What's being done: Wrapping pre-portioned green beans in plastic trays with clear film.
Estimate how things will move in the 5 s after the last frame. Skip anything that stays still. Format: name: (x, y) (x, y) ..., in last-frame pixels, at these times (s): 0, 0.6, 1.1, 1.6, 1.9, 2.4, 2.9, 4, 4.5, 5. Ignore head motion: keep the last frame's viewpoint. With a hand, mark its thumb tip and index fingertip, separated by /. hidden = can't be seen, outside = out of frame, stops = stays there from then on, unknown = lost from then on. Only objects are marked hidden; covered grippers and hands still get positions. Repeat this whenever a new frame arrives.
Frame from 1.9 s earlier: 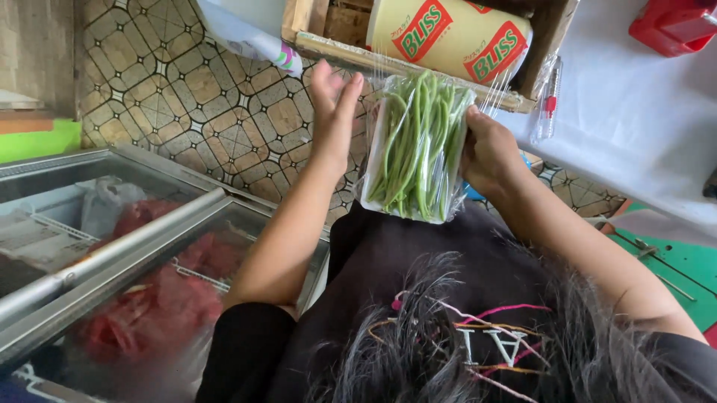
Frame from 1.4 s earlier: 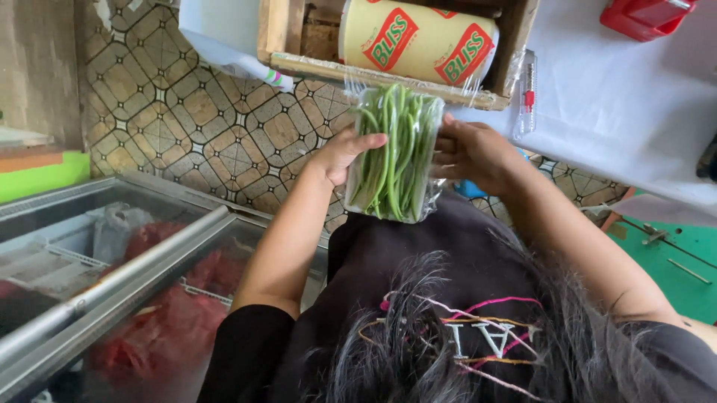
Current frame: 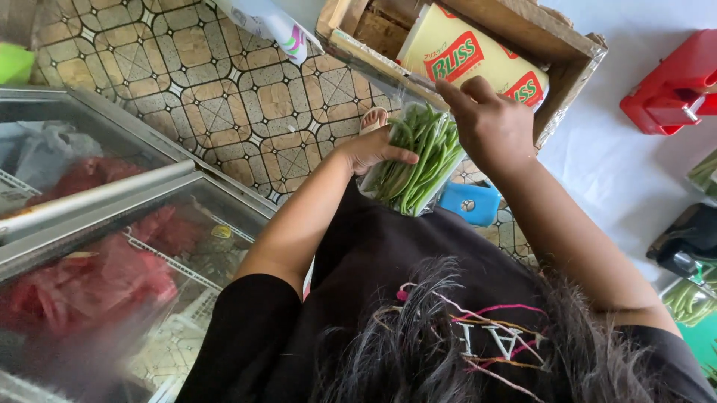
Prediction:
plastic tray of green beans: (414, 159) (417, 160) (417, 161) (417, 166) (408, 168) (417, 171) (497, 184) (555, 128) (539, 128) (540, 130)
clear and red utility knife: (439, 92) (434, 95) (435, 95) (516, 139) (625, 160) (596, 165) (596, 165) hidden hidden hidden
left hand: (417, 160)/(429, 132) (418, 159)/(430, 141) (418, 160)/(427, 139) (415, 166)/(423, 137) (403, 164)/(407, 141) (423, 174)/(428, 151) (526, 195)/(518, 171) outside/(588, 29) (530, 99)/(526, 69) (461, 144)/(465, 125)
right hand: (462, 93)/(441, 83) (467, 98)/(438, 83) (453, 99)/(440, 88) (542, 161)/(516, 137) (640, 179)/(630, 157) (469, 162)/(408, 179) (593, 124)/(525, 118) (664, 91)/(612, 84) (669, 87)/(610, 76) (664, 89)/(605, 74)

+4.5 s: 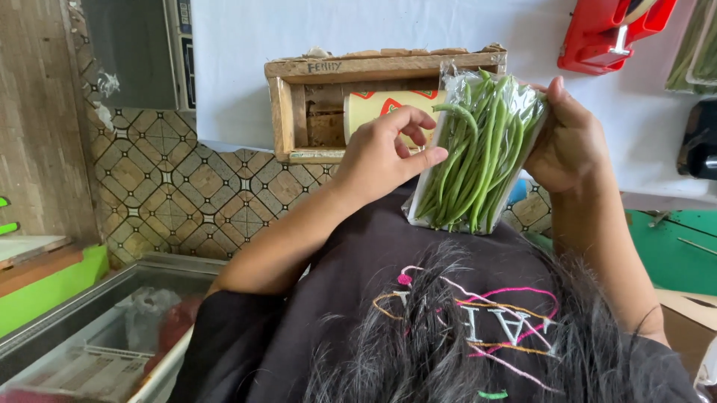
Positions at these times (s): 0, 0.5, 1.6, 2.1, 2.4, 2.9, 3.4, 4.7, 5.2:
plastic tray of green beans: (476, 153) (480, 152) (469, 162) (466, 163) (473, 163) (472, 162) (475, 163) (472, 166) (466, 167)
left hand: (443, 156)/(430, 133) (418, 201)/(413, 186) (445, 139)/(431, 156) (442, 141)/(437, 142) (463, 143)/(455, 158) (434, 134)/(439, 134) (441, 120)/(442, 127) (425, 89)/(434, 100) (444, 121)/(456, 104)
right hand: (556, 80)/(509, 88) (556, 81)/(505, 86) (539, 89)/(497, 92) (532, 90)/(499, 94) (534, 90)/(498, 96) (541, 92)/(502, 95) (543, 94)/(505, 96) (547, 102)/(510, 105) (542, 103)/(502, 105)

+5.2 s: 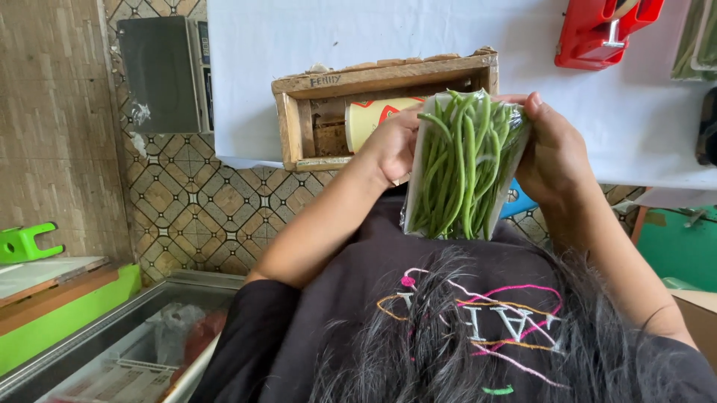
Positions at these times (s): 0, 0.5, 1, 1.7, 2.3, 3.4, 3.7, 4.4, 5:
plastic tray of green beans: (465, 166) (469, 165) (441, 155) (441, 155) (447, 157) (458, 158) stops
left hand: (441, 123)/(452, 107) (420, 102)/(471, 109) (377, 106)/(406, 96) (384, 113)/(397, 100) (392, 120)/(408, 148) (409, 123)/(410, 157) (413, 121)/(409, 162) (417, 119)/(414, 158) (448, 130)/(444, 147)
right hand: (532, 97)/(495, 103) (536, 91)/(494, 102) (521, 131)/(522, 121) (514, 107)/(514, 115) (510, 120)/(508, 124) (531, 105)/(524, 112) (546, 109)/(543, 122) stops

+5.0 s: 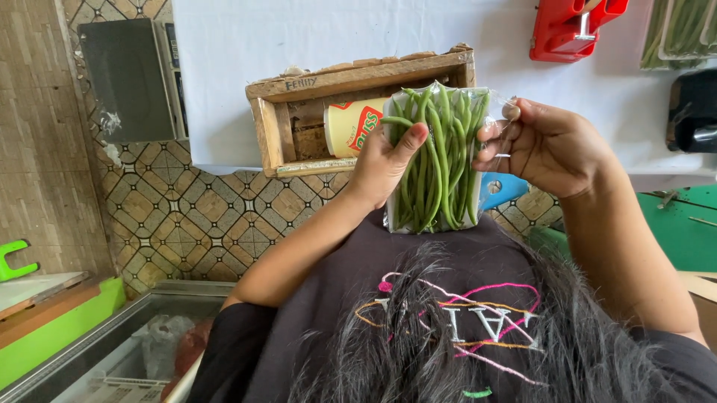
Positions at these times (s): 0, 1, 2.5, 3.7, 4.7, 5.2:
left hand: (423, 131)/(421, 147) (433, 146)/(438, 137) (411, 156)/(430, 128) (428, 182)/(428, 120) (412, 192)/(425, 132) (417, 189)/(424, 124)
right hand: (518, 108)/(512, 122) (520, 144)/(510, 136) (509, 159)/(492, 128) (502, 156)/(491, 132) (501, 153)/(491, 129) (500, 129)/(493, 128)

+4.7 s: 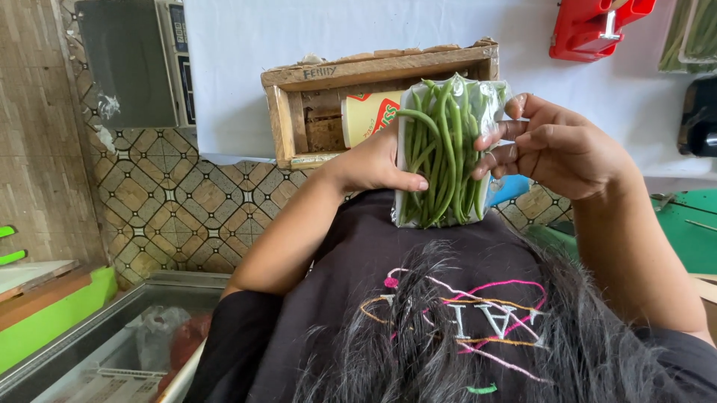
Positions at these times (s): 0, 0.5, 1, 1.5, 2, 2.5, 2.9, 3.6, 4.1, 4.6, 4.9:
plastic tray of green beans: (448, 152) (450, 148) (431, 144) (424, 150) (437, 153) (430, 148) (431, 153) (430, 150) (442, 163) (438, 168) (438, 169)
left hand: (428, 186)/(443, 125) (436, 183)/(443, 117) (431, 130)/(426, 131) (422, 140)/(419, 139) (422, 133)/(420, 117) (446, 155)/(364, 80) (451, 152)/(381, 87) (442, 143)/(384, 89) (387, 126)/(365, 94) (479, 131)/(458, 111) (484, 140)/(455, 96)
right hand: (522, 149)/(513, 124) (524, 125)/(517, 122) (518, 122)/(518, 128) (519, 121)/(520, 119) (523, 105)/(516, 105) (510, 121)/(512, 119) (508, 131)/(508, 132) (507, 115)/(509, 120) (522, 116)/(512, 118) (528, 120)/(522, 122) (527, 116)/(526, 119)

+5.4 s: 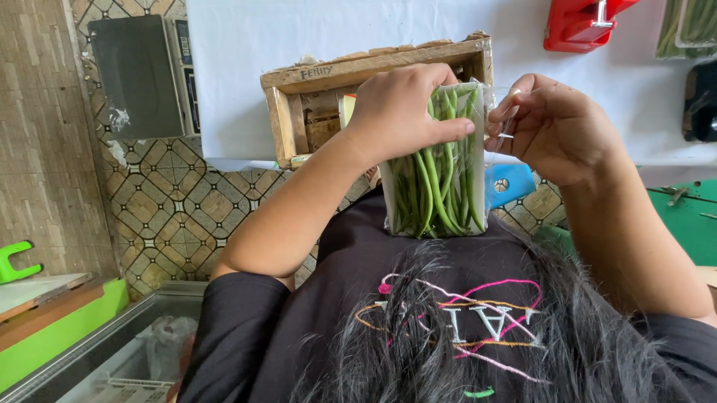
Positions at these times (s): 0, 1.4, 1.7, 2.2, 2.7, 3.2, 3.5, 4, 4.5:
left hand: (470, 127)/(450, 94) (485, 137)/(446, 93) (478, 133)/(449, 92) (477, 137)/(451, 94) (475, 138)/(450, 95) (473, 141)/(448, 98) (491, 149)/(443, 96) (477, 150)/(441, 98) (473, 150)/(446, 96)

